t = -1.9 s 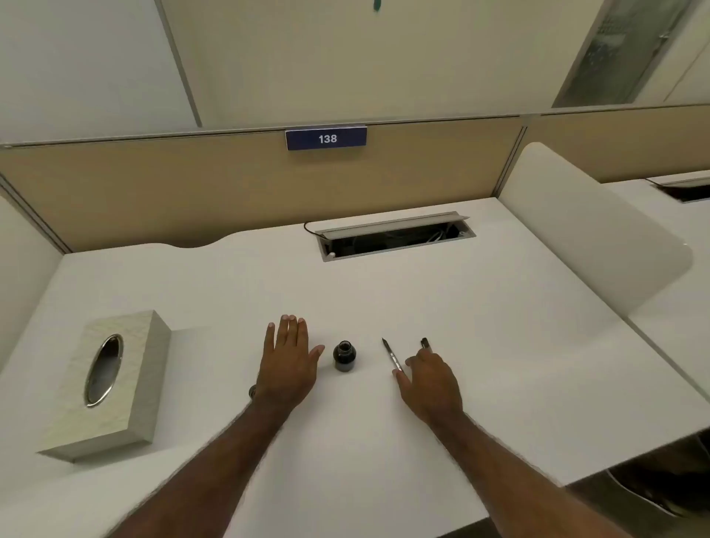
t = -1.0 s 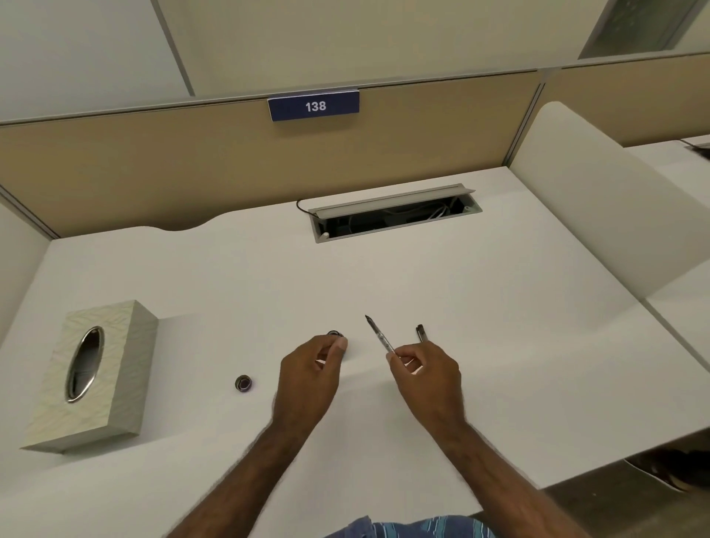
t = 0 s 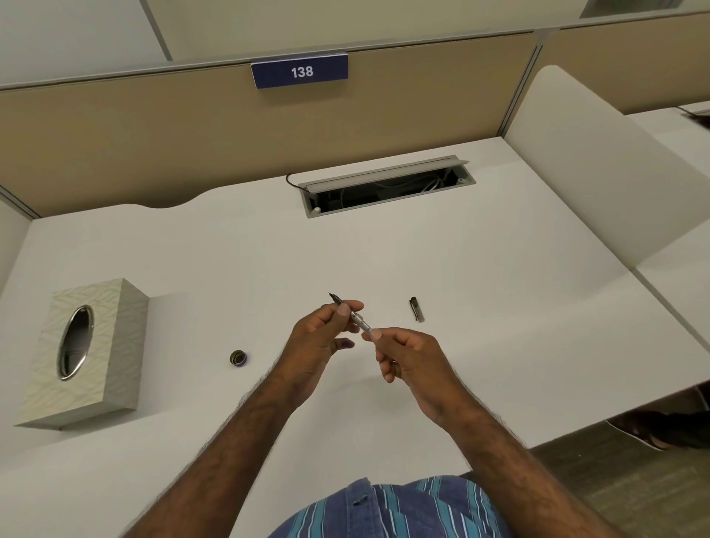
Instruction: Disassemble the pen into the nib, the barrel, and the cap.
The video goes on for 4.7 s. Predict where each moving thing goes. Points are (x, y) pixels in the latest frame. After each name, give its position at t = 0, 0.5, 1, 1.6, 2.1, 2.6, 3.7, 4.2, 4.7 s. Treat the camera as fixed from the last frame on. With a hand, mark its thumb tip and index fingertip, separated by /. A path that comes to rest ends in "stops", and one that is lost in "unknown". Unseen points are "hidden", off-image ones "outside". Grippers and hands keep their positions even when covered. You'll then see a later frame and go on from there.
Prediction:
right hand: (374, 335)/(365, 341) (376, 341)/(373, 336) (382, 333)/(377, 329) stops

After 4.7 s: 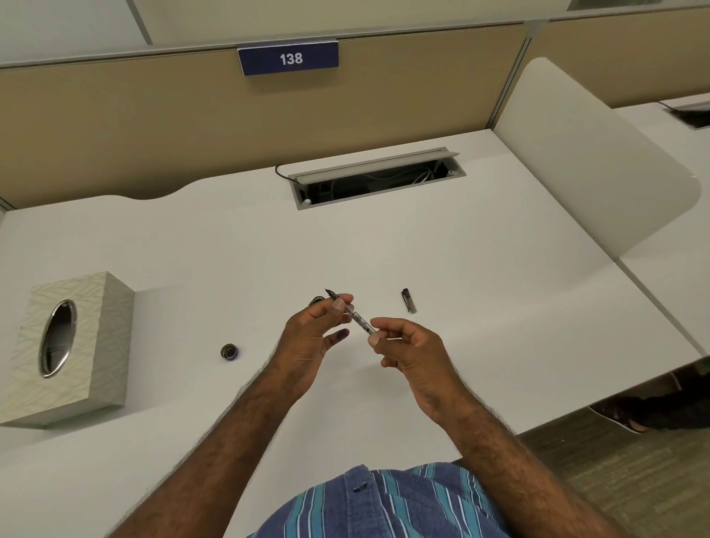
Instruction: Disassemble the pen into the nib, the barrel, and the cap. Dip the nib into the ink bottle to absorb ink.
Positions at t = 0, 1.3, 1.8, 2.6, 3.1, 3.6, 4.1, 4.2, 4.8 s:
pen nib section with red-tipped ink converter: (343, 304) (322, 312) (318, 311) (316, 302) (333, 289) (336, 294) (324, 291) stops
silver patterned pen barrel: (365, 324) (386, 304) (386, 306) (379, 317) stops
left hand: (342, 302)/(352, 300) (309, 303)/(322, 300) (306, 302)/(318, 300) (305, 298)/(316, 291) (277, 292)/(285, 284) (291, 297)/(297, 289) (314, 300)/(314, 288) (316, 299)/(316, 289) (320, 300)/(321, 295)
right hand: (372, 338)/(373, 324) (391, 310)/(391, 310) (389, 313)/(393, 307) (346, 315)/(347, 323) (363, 294)/(362, 297) (362, 290)/(361, 293) (337, 277)/(338, 280) (332, 277)/(331, 279) (322, 271)/(324, 277)

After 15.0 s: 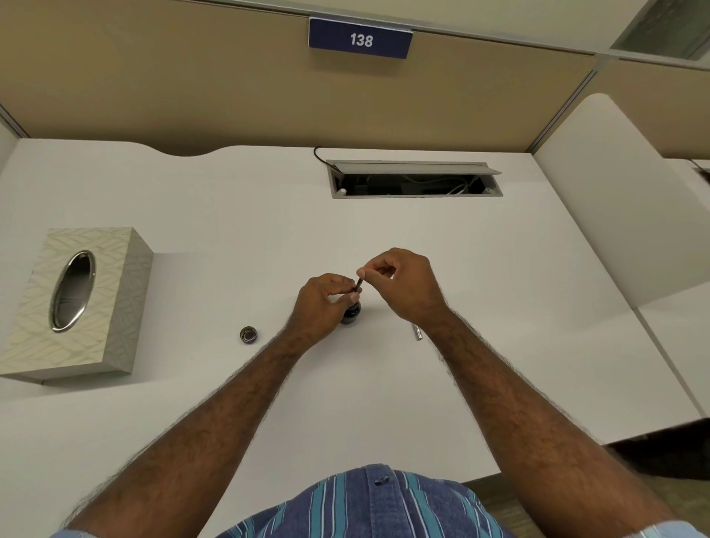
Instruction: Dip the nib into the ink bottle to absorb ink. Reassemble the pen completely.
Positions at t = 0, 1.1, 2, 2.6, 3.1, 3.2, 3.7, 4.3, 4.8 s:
pen nib section with red-tipped ink converter: (357, 285) (358, 285) (364, 290) (373, 294) (380, 291) stops
silver patterned pen barrel: (417, 332) (417, 332) (417, 332) (417, 332) (417, 332) (417, 332) (417, 332) (417, 332) (414, 317)
left hand: (354, 295)/(358, 290) (353, 295)/(358, 288) (337, 292)/(338, 284) (334, 297)/(334, 287) (348, 299)/(353, 303) (359, 299)/(363, 304) (378, 289)/(382, 296) (375, 286)/(380, 294) (373, 284)/(377, 292)
right hand: (364, 270)/(366, 274) (366, 272)/(366, 274) (380, 278)/(378, 279) (400, 287)/(397, 284) (411, 297)/(410, 290) (412, 300)/(409, 293) (409, 315)/(404, 306) (420, 319)/(428, 319) (418, 328)/(414, 331)

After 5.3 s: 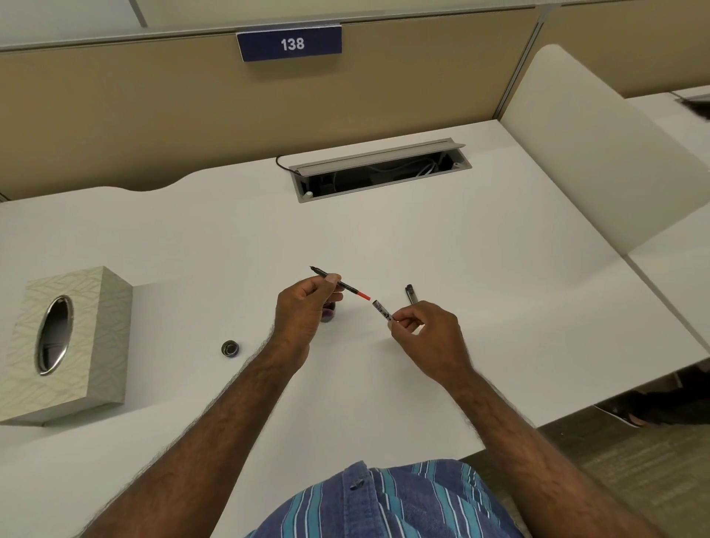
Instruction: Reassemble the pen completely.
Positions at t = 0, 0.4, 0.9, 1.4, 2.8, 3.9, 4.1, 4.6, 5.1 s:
pen nib section with red-tipped ink converter: (339, 284) (344, 291) (353, 290) stops
silver patterned pen barrel: (384, 312) (382, 318) (373, 311) (370, 309) (366, 309) stops
left hand: (333, 277)/(339, 283) (337, 283)/(344, 290) (356, 290)/(360, 299) (353, 285)/(359, 291) stops
right hand: (394, 327)/(395, 325) (392, 330)/(394, 327) (385, 325)/(386, 321) (383, 321)/(385, 318) (375, 310)/(367, 316) (366, 312)/(365, 312) (368, 312)/(366, 316) (369, 310)/(366, 314) (364, 314)/(365, 313)

